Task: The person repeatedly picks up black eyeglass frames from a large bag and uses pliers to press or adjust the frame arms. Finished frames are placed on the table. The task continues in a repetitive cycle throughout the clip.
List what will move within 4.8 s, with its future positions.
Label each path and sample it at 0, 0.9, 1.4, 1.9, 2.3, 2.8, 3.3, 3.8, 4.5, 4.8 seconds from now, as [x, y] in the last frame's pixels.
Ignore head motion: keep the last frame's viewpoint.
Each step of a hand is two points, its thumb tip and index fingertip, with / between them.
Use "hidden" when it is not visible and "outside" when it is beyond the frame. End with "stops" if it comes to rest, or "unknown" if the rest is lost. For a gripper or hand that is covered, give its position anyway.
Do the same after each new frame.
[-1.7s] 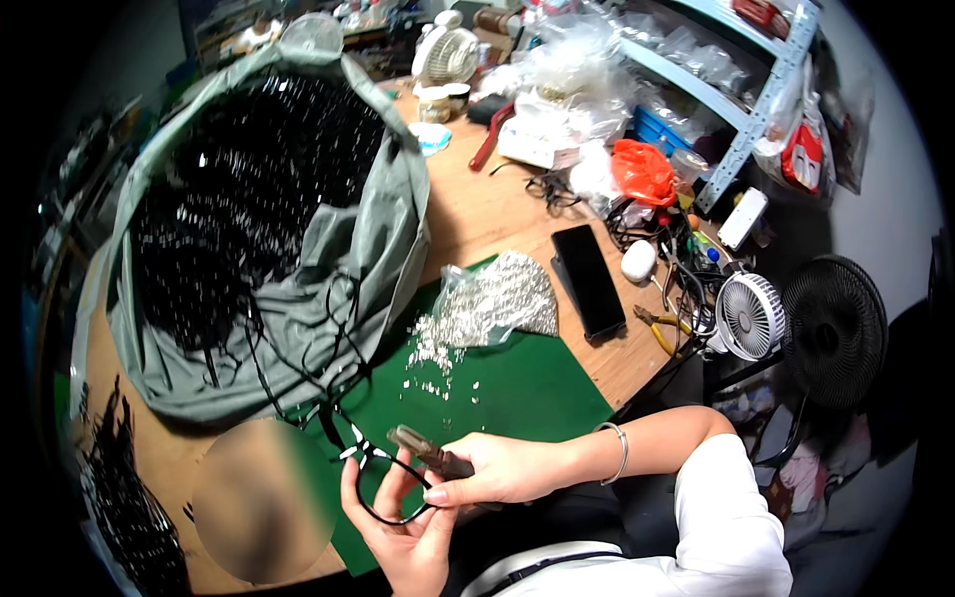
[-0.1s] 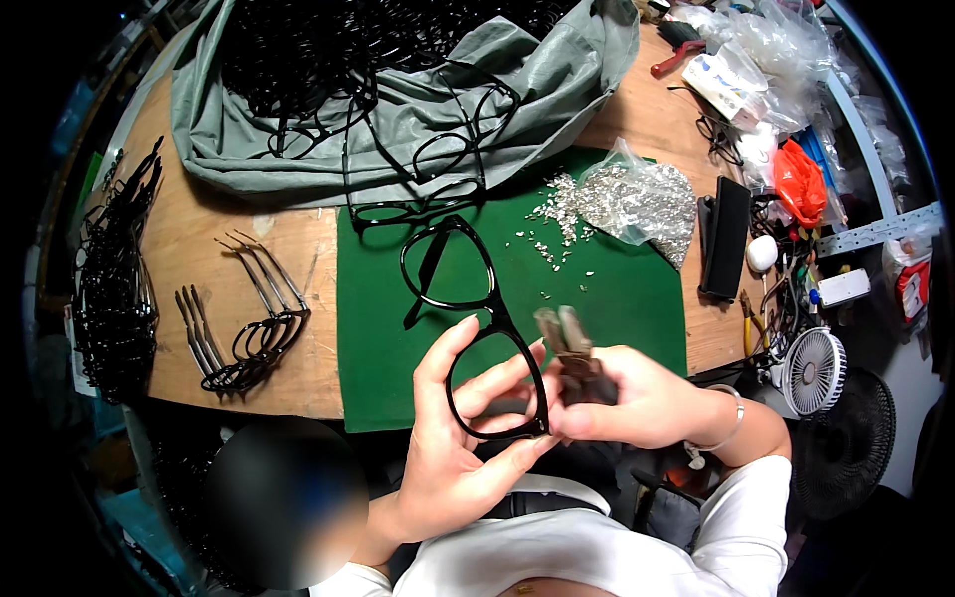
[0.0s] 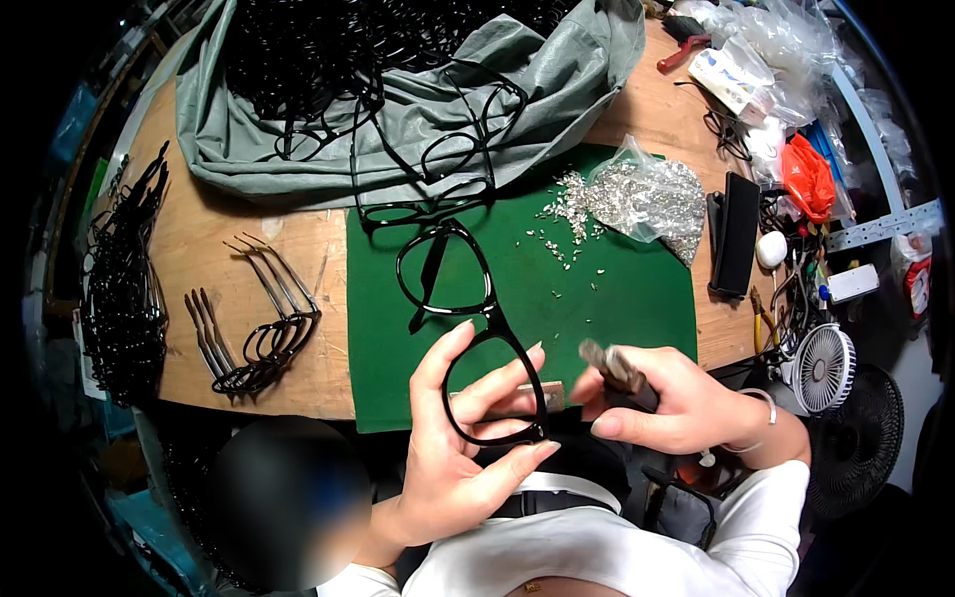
metal pliers with dark handles: [621, 375] [589, 403] [608, 337] [587, 318] [581, 364] [576, 343] [597, 365] [564, 341] [590, 294] [559, 283]
black eyeglass frame: [489, 312] [502, 313] [457, 412] [505, 431] [530, 431] [546, 456] [537, 420] [514, 385] [518, 367] [509, 384]
left hand: [544, 443]/[466, 329] [546, 436]/[477, 318] [507, 470]/[443, 410] [505, 438]/[511, 444] [541, 441]/[515, 392] [551, 468]/[533, 398] [549, 440]/[523, 383] [544, 418]/[518, 362] [527, 394]/[510, 345] [529, 417]/[511, 364]
right hand: [593, 422]/[591, 402] [589, 439]/[580, 428] [617, 356]/[613, 344] [596, 343]/[600, 331] [534, 381]/[541, 381] [550, 379]/[550, 391] [544, 379]/[551, 376] [528, 355]/[538, 351] [601, 314]/[594, 287] [572, 299]/[576, 287]

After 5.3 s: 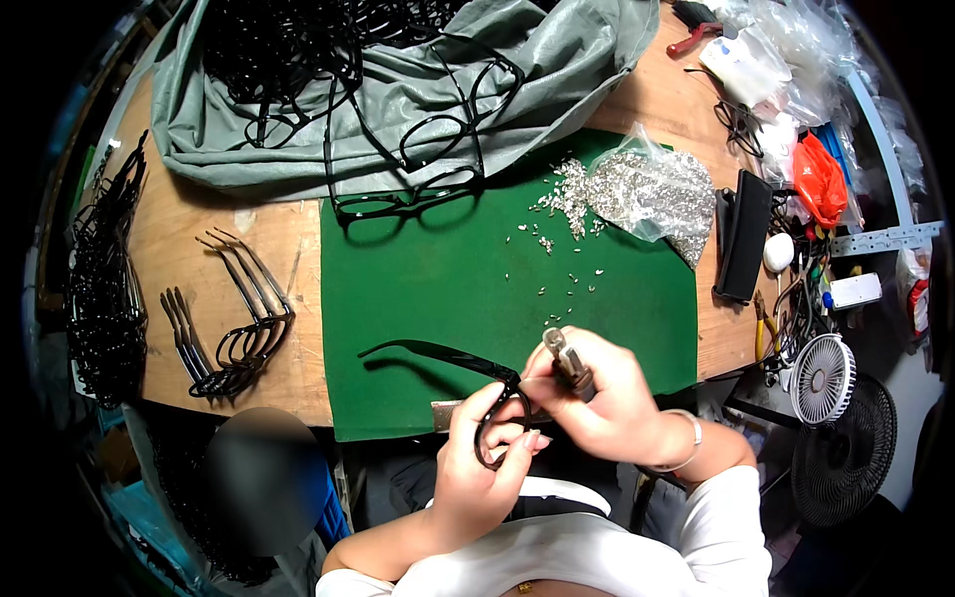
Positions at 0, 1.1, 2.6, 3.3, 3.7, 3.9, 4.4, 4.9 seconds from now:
metal pliers with dark handles: [571, 369] [564, 354] [619, 353] [649, 345] [616, 360] [546, 412] [584, 420] [577, 406]
black eyeglass frame: [512, 418] [527, 494] [504, 507] [244, 357] [255, 338] [211, 418] [211, 418] hidden
left hand: [525, 440]/[498, 385] [534, 499]/[526, 419] [511, 523]/[515, 440] [271, 331]/[246, 297] [290, 327]/[251, 280] [422, 317]/[410, 264] [445, 174]/[415, 135] [445, 139]/[405, 91]
right hand: [533, 383]/[538, 369] [540, 412]/[545, 417] [597, 372]/[606, 359] [611, 345]/[620, 347] [599, 358]/[606, 355] [566, 388]/[565, 380] [575, 393]/[574, 389] [575, 383]/[573, 376]

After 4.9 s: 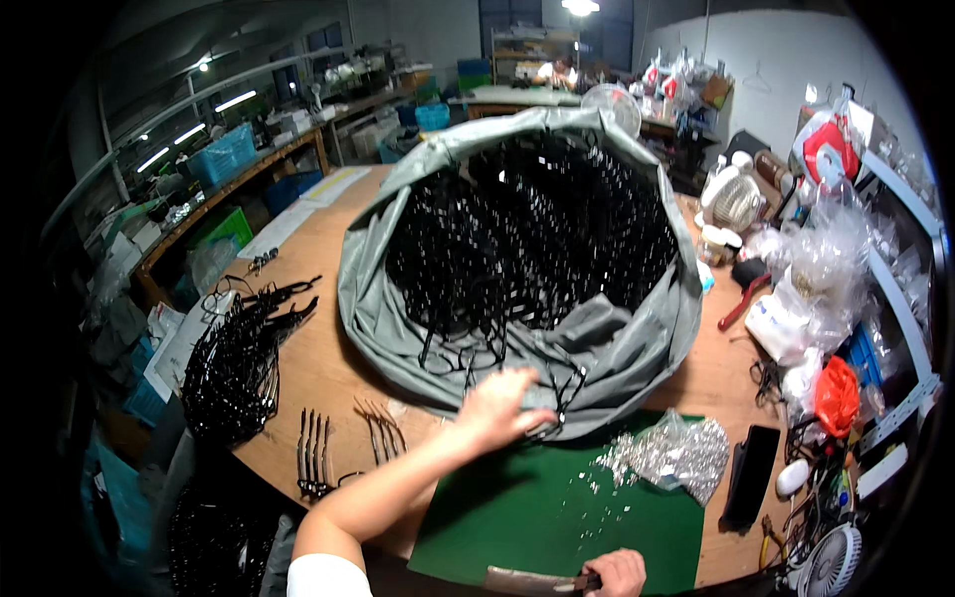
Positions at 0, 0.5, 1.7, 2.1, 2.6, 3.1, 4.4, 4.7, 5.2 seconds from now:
metal pliers with dark handles: [585, 582] [586, 574] [473, 306] [467, 294] [499, 275] [592, 392] [630, 581] stops
tangled bunch of black eyeglass frames: [448, 276] [448, 276] [436, 278] [444, 279] [445, 286] [506, 370] [511, 355] [508, 366] [508, 366]
left hand: [546, 411]/[530, 374] [466, 297]/[434, 250] [400, 224]/[389, 231] [412, 232]/[402, 241] [453, 234]/[427, 253] [505, 298]/[476, 280] [553, 432]/[523, 379] [529, 433]/[522, 392] [519, 419]/[514, 417]
right hand: [588, 570]/[587, 562] [587, 566]/[585, 555] [463, 320]/[487, 320] [455, 301]/[477, 296] [478, 283]/[489, 302] [571, 405]/[570, 414] [619, 570]/[624, 564] [625, 572]/[632, 562] [612, 578]/[624, 563]

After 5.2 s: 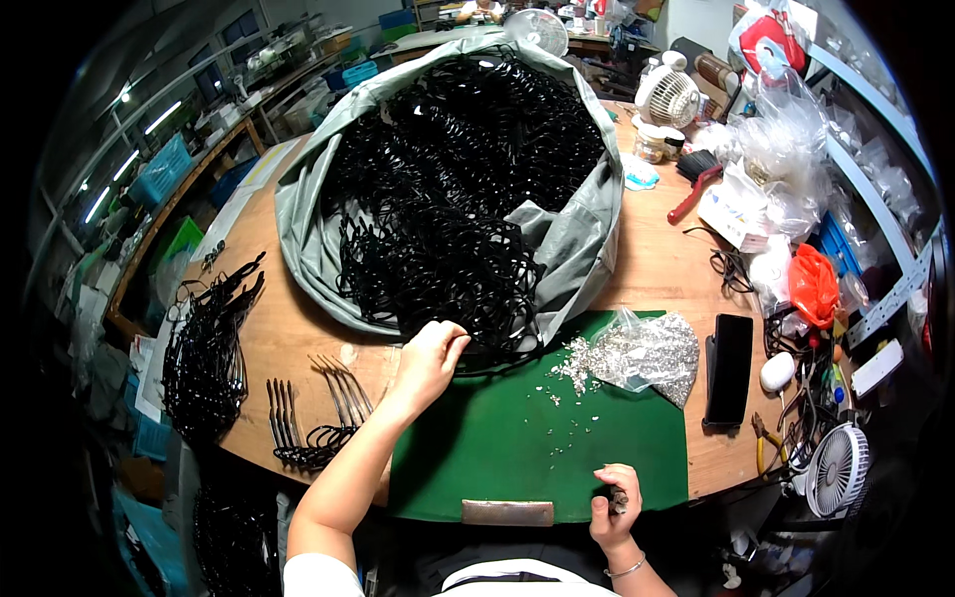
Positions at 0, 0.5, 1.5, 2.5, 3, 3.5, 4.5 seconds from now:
metal pliers with dark handles: [616, 498] [634, 500] [593, 409] [584, 461] [559, 441] [550, 447] [542, 514]
black eyeglass frame: [475, 363] [487, 376] [461, 438] [480, 415] [497, 409] [494, 411] [494, 423]
left hand: [464, 338]/[460, 336] [462, 364]/[469, 373] [509, 523]/[440, 441] [532, 489]/[459, 426] [535, 490]/[473, 422] [526, 498]/[470, 421] [507, 515]/[469, 427]
right hand: [593, 495]/[606, 477] [604, 486]/[609, 479] [597, 425]/[600, 420] [543, 472]/[550, 466] [529, 469]/[530, 471] [520, 477]/[521, 480] [535, 535]/[544, 530]

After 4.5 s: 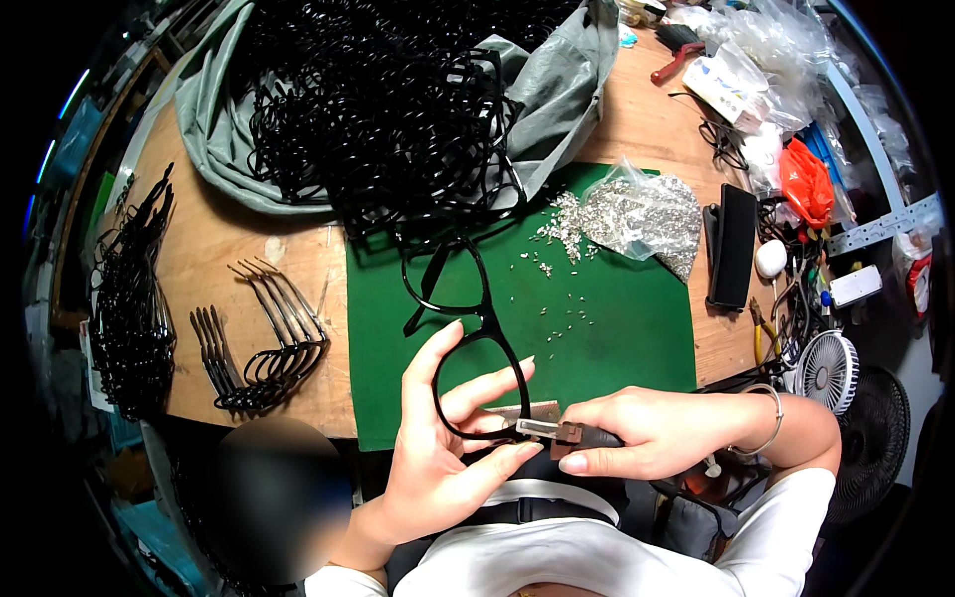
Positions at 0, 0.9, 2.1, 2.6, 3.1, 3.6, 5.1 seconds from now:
metal pliers with dark handles: [564, 434] [553, 418] [559, 324] [570, 358] [561, 332] [563, 334] [601, 378]
black eyeglass frame: [486, 316] [476, 318] [518, 436] [520, 410] [536, 449] [533, 447] [518, 476]
left hand: [526, 448]/[451, 328] [525, 427]/[453, 324] [521, 453]/[507, 410] [542, 439]/[514, 388] [541, 452]/[529, 389] [541, 460]/[526, 395] [527, 475]/[525, 415]
right hand: [566, 468]/[566, 452] [550, 447]/[550, 434] [581, 338]/[580, 322] [531, 380]/[536, 378] [537, 377]/[537, 381] [527, 383]/[537, 382] [597, 408]/[594, 400]

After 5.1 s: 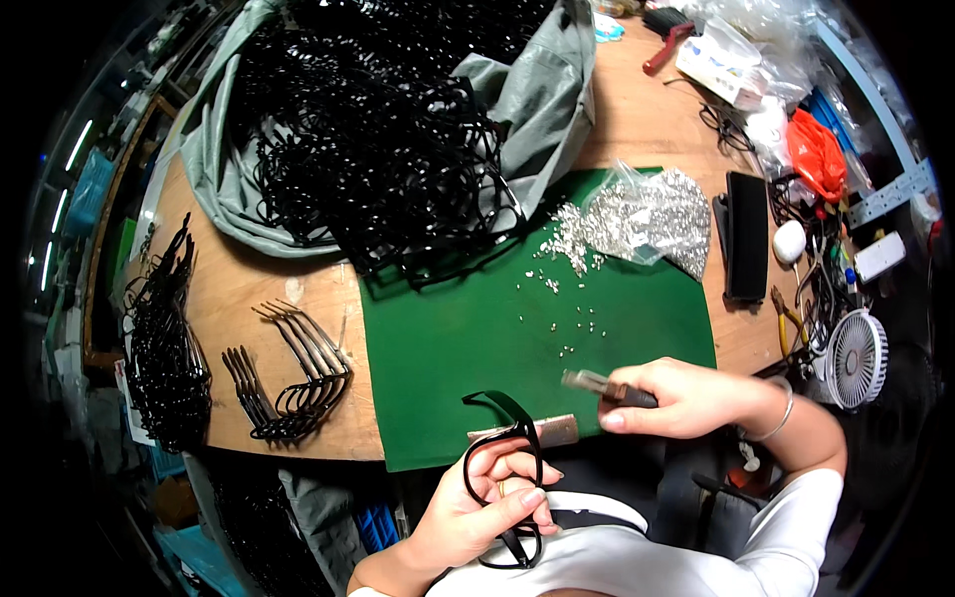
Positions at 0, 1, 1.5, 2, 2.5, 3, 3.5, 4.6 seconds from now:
metal pliers with dark handles: [613, 391] [650, 361] [668, 352] [677, 331] [646, 339] [672, 340] [641, 395] [611, 317]
black eyeglass frame: [527, 493] [437, 432] [338, 357] [330, 421] hidden hidden hidden hidden
black eyeglass frame: hidden hidden hidden hidden hidden hidden [429, 262] [451, 353]
nested stack of black eyeglass frames: [298, 409] [298, 409] [298, 409] [309, 413] [181, 346] [179, 342] hidden hidden
left hand: [534, 492]/[535, 433] [461, 435]/[435, 379] [358, 365]/[345, 332] [338, 417]/[319, 408] [187, 343]/[186, 344] [193, 361]/[175, 346] [414, 254]/[419, 233] [513, 449]/[405, 360]
right hand: [607, 423]/[610, 413] [625, 367]/[629, 363] [638, 362]/[642, 354] [645, 335]/[649, 335] [623, 338]/[630, 338] [648, 353]/[638, 348] [612, 397]/[614, 387] [618, 335]/[623, 326]

